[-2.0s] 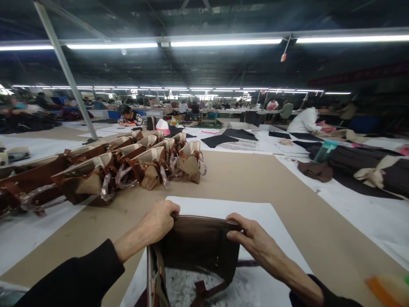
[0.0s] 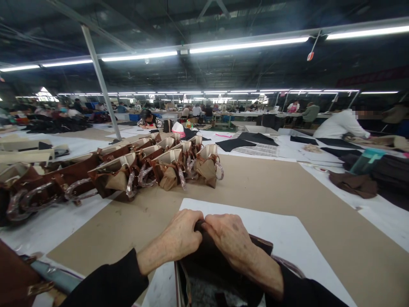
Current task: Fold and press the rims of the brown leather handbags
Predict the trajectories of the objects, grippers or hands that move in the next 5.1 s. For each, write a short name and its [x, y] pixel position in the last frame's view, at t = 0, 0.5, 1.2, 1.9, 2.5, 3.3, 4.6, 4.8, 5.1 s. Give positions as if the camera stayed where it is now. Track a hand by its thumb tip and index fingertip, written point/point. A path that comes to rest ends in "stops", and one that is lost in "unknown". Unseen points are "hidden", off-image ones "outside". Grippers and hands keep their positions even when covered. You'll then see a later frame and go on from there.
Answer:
brown leather handbag: [217, 269] [217, 268] [219, 266] [220, 269] [210, 269] [193, 272] [208, 265] [210, 264] [211, 260]
left hand: [195, 234]/[201, 233] [201, 231]/[197, 240] [202, 229]/[194, 237] [202, 230]/[193, 236] [184, 236]/[184, 232] [184, 236]/[185, 216] [188, 233]/[193, 228] [182, 231]/[190, 223] [181, 233]/[187, 230]
right hand: [206, 224]/[209, 230] [210, 225]/[216, 231] [246, 234]/[253, 247] [255, 240]/[263, 259] [199, 231]/[200, 239] [186, 229]/[188, 234] [226, 225]/[222, 234] stops

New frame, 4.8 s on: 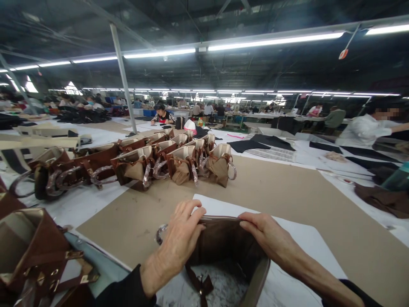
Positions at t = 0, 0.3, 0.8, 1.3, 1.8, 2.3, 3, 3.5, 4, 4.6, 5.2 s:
brown leather handbag: [227, 258] [228, 255] [227, 253] [227, 252] [227, 251] [227, 251] [222, 247] [223, 246] [225, 246] [227, 252] [228, 256]
left hand: [199, 224]/[208, 217] [198, 225]/[205, 223] [199, 224]/[206, 223] [199, 224]/[206, 221] [198, 224]/[206, 222] [201, 225]/[205, 225] [203, 237]/[209, 229] [203, 225]/[211, 225] [202, 216]/[204, 217] [215, 227]/[216, 227] [219, 230]/[219, 234]
right hand: [244, 222]/[238, 230] [242, 221]/[238, 230] [242, 220]/[238, 229] [242, 219]/[238, 229] [242, 219]/[239, 229] [242, 219]/[238, 229] [237, 214]/[236, 223] [237, 213]/[236, 223] [240, 216]/[241, 226] [240, 222]/[249, 233] [239, 223]/[244, 233]

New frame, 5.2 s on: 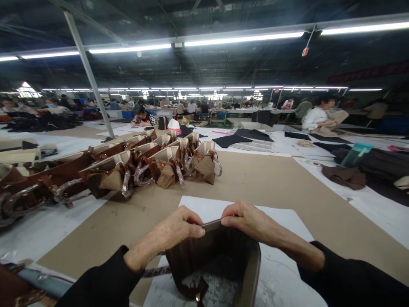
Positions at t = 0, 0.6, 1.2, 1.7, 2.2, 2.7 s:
brown leather handbag: [215, 261] [214, 265] [212, 265] [207, 265] [209, 271] [211, 273]
left hand: [204, 235]/[204, 239] [204, 233]/[199, 239] [180, 234]/[183, 236] [177, 237]/[179, 240] [175, 238]/[177, 244] [175, 242]/[176, 254]
right hand: [224, 223]/[230, 233] [212, 229]/[223, 232] [205, 223]/[213, 233] [188, 232]/[192, 242] [185, 234]/[192, 246] [224, 222]/[233, 235]

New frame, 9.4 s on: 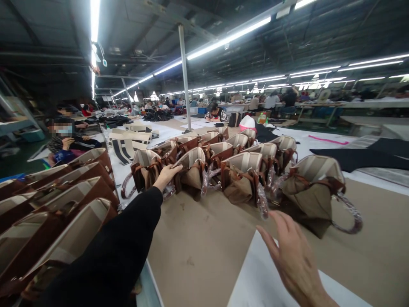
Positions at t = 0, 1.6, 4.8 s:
brown leather handbag: [145, 171] [145, 171] [172, 157]
brown leather handbag: [190, 172] [281, 244] [281, 244]
brown leather handbag: [243, 177] [326, 306] outside
brown leather handbag: [312, 193] [367, 232] [394, 223]
left hand: [181, 166]/[180, 168] outside/[291, 247] [186, 159]/[188, 161]
right hand: [259, 227]/[265, 213] outside/[393, 274] outside/[238, 298]

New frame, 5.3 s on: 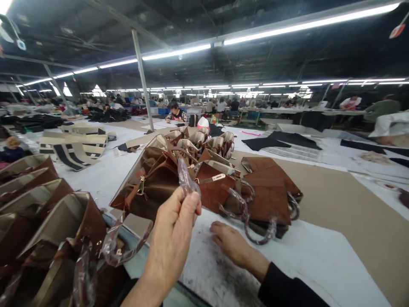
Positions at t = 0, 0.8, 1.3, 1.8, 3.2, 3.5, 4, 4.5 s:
brown leather handbag: hidden [243, 247] [251, 256] [251, 247] [233, 235] [232, 230] [255, 234] [265, 233]
right hand: [218, 238]/[215, 241] [271, 276]/[262, 268] [246, 277]/[240, 249] [242, 278]/[242, 276] [212, 253]/[207, 249] [241, 254]/[232, 231] [264, 244]/[256, 242] [275, 247]/[263, 242]

